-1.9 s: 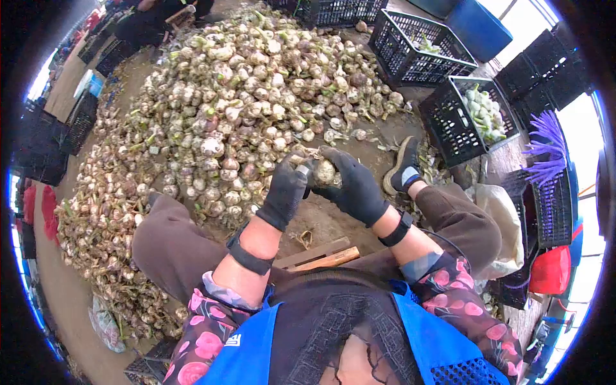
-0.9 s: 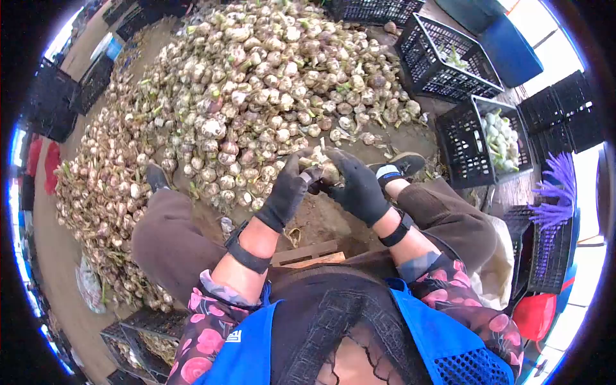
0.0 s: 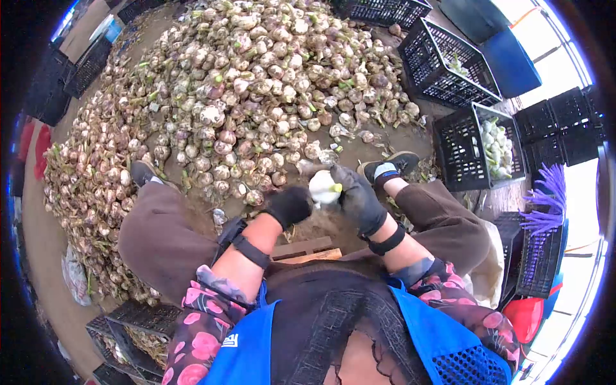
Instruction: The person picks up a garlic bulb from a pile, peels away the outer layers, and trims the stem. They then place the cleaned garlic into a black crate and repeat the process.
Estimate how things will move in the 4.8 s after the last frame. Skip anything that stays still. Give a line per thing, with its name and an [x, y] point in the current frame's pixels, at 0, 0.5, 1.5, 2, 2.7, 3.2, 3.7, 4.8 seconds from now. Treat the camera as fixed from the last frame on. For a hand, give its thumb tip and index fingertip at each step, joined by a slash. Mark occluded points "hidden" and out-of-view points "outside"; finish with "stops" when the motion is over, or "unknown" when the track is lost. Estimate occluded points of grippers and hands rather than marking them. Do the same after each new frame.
garlic bulb: [323, 187] [328, 177] [319, 180] [336, 190] [356, 177] hidden hidden hidden
garlic bulb: hidden hidden hidden hidden hidden [345, 139] [299, 171] [320, 188]
small knife: [323, 193] [324, 195] [319, 199] [326, 211] [333, 223] [310, 204] [300, 187] [303, 192]
left hand: [307, 203]/[309, 197] [328, 192]/[331, 168] [324, 198]/[321, 171] [327, 210]/[342, 179] [338, 221]/[345, 209] [313, 205]/[317, 199] [294, 188]/[292, 165] [312, 182]/[313, 176]
right hand: [337, 166]/[313, 171] [342, 171]/[334, 166] [344, 177]/[348, 176] [352, 165]/[352, 167] [364, 182]/[358, 169] [346, 145]/[346, 138] [307, 161]/[307, 156] [314, 205]/[320, 169]

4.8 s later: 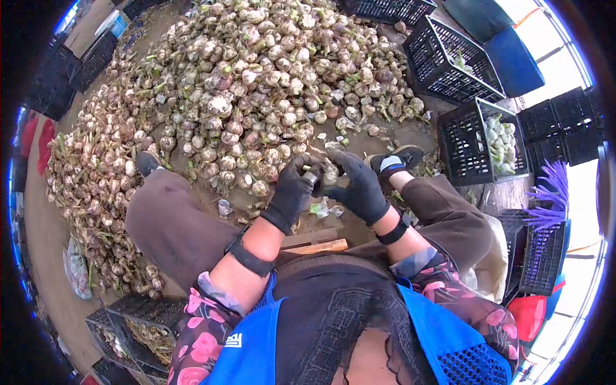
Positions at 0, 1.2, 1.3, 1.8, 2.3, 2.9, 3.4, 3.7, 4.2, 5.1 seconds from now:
garlic bulb: [328, 173] [334, 176] [334, 175] [334, 166] hidden hidden hidden hidden [330, 200] [323, 163]
small knife: [311, 178] [317, 178] [315, 179] [314, 168] hidden hidden [300, 173] [304, 175] [297, 168] [303, 181]
left hand: [321, 168]/[321, 162] [327, 171]/[326, 157] [325, 170]/[329, 159] [317, 161]/[326, 164] [312, 173]/[319, 173] [311, 167]/[336, 198] [299, 158]/[311, 200] [305, 164]/[317, 194] [303, 158]/[312, 165] [311, 170]/[321, 156]
right hand: [322, 190]/[329, 154] [340, 170]/[338, 159] [342, 167]/[336, 162] [347, 157]/[339, 157] [328, 164]/[328, 160] [326, 179]/[327, 174] [331, 155]/[324, 162] [314, 166]/[309, 172] [336, 200]/[335, 190] [334, 163]/[336, 146]

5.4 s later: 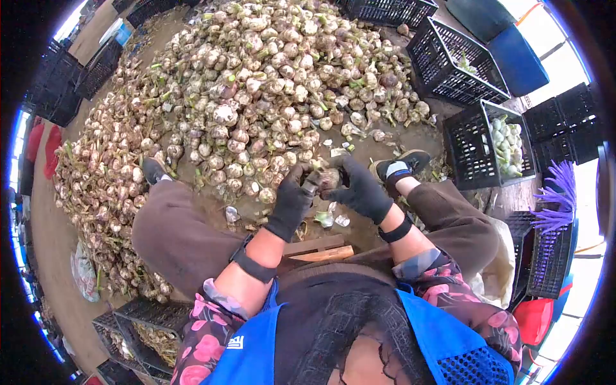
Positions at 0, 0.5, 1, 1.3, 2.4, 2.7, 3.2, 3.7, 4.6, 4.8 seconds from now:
small knife: [310, 187] [311, 192] [310, 184] [323, 201] [310, 191] [314, 194] [308, 190] [311, 193] stops
left hand: [317, 174]/[318, 169] [321, 182]/[326, 170] [312, 181]/[318, 176] [324, 189]/[330, 185] [315, 179]/[313, 166] [317, 181]/[317, 169] [306, 177]/[305, 173] [303, 203]/[303, 197] [319, 197]/[314, 165] [318, 198]/[321, 169]
right hand: [325, 194]/[328, 165] [330, 195]/[334, 162] [324, 189]/[328, 160] [344, 160]/[328, 162] [343, 166]/[335, 154] [335, 172]/[330, 160] [333, 176]/[325, 166] [332, 184]/[325, 164] [324, 183]/[331, 179] [338, 178]/[332, 174]

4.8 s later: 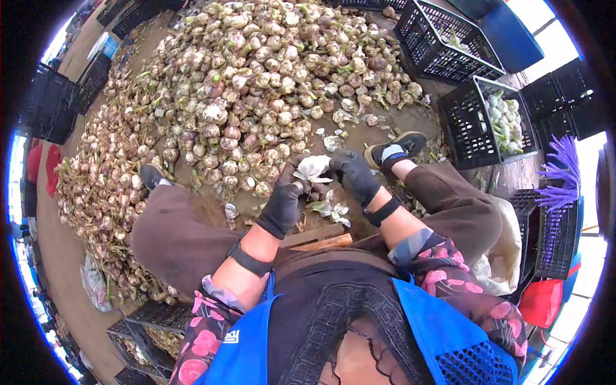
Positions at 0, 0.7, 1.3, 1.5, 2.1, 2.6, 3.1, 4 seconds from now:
garlic bulb: [310, 169] [327, 168] hidden hidden hidden hidden hidden hidden
garlic bulb: [214, 114] [214, 114] [214, 114] [214, 114] [285, 154] [319, 163] [332, 174] [330, 160]
small knife: [302, 188] [313, 187] [295, 180] [277, 178] [262, 162] [289, 173] [318, 195] [317, 181]
left hand: [307, 187]/[309, 158] [318, 182]/[325, 162] [296, 177]/[296, 172] [280, 175]/[279, 170] [258, 157]/[265, 162] [285, 173]/[296, 157] [316, 188]/[325, 160] [318, 179]/[326, 168]
right hand: [328, 166]/[322, 162] [343, 158]/[339, 151] [320, 104]/[319, 92] [230, 125]/[226, 104] [275, 172]/[268, 139] [315, 180]/[312, 153] [333, 159]/[323, 155] [347, 151]/[335, 144]

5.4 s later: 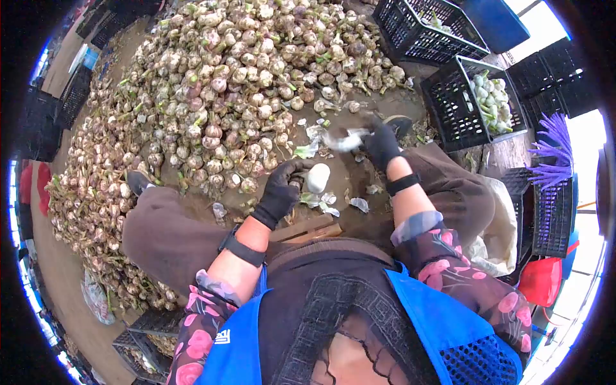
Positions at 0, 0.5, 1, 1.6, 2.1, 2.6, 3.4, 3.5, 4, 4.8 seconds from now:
garlic bulb: [318, 176] [408, 91] hidden hidden hidden hidden hidden hidden hidden hidden
garlic bulb: hidden hidden hidden hidden [273, 140] [312, 168] [303, 163] [306, 162] [308, 172] [306, 157]
small knife: [295, 183] [293, 180] [268, 176] [264, 168] [250, 160] [279, 175] [285, 170] [286, 168] [284, 177] [296, 180]
left hand: [299, 184]/[312, 167] [297, 180]/[304, 165] [269, 174]/[274, 164] [265, 169]/[267, 156] [254, 150]/[258, 141] [281, 164]/[298, 155] [283, 164]/[285, 146] [282, 163]/[281, 143] [295, 180]/[307, 156] [304, 176]/[303, 152]
right hand: [362, 133]/[356, 127] [410, 80]/[402, 78] [338, 51]/[336, 49] [276, 40]/[287, 33] [269, 156]/[270, 130] [306, 185]/[315, 148] [307, 172]/[301, 151] [306, 169]/[305, 145] [319, 147]/[302, 152] [322, 149]/[311, 140]

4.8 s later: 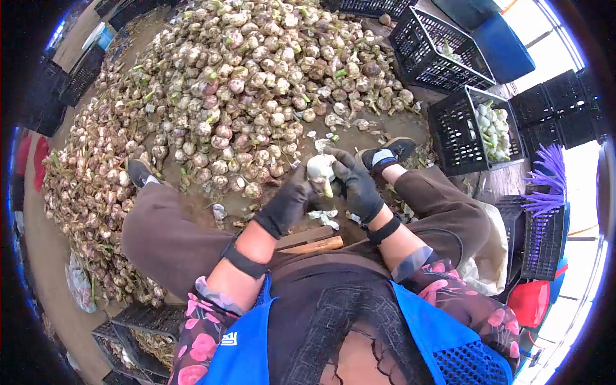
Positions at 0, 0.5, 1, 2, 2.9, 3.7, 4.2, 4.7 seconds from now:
garlic bulb: [321, 168] [310, 171] [309, 169] [324, 175] [313, 170] [384, 145] hidden hidden
small knife: [310, 190] hidden hidden [311, 200] [306, 193] [319, 210] [289, 192] [274, 178]
left hand: [319, 186]/[318, 163] [312, 191]/[302, 158] [307, 193]/[302, 159] [317, 201]/[323, 165] [312, 189]/[320, 171] [323, 208]/[332, 189] [291, 188]/[295, 176] [274, 177]/[272, 164]
right hand: [338, 162]/[327, 153] [320, 179]/[328, 179] [317, 181]/[324, 180] [338, 162]/[338, 167] [330, 166]/[335, 168] [381, 149]/[377, 145] [301, 117]/[305, 112] [254, 92]/[266, 85]

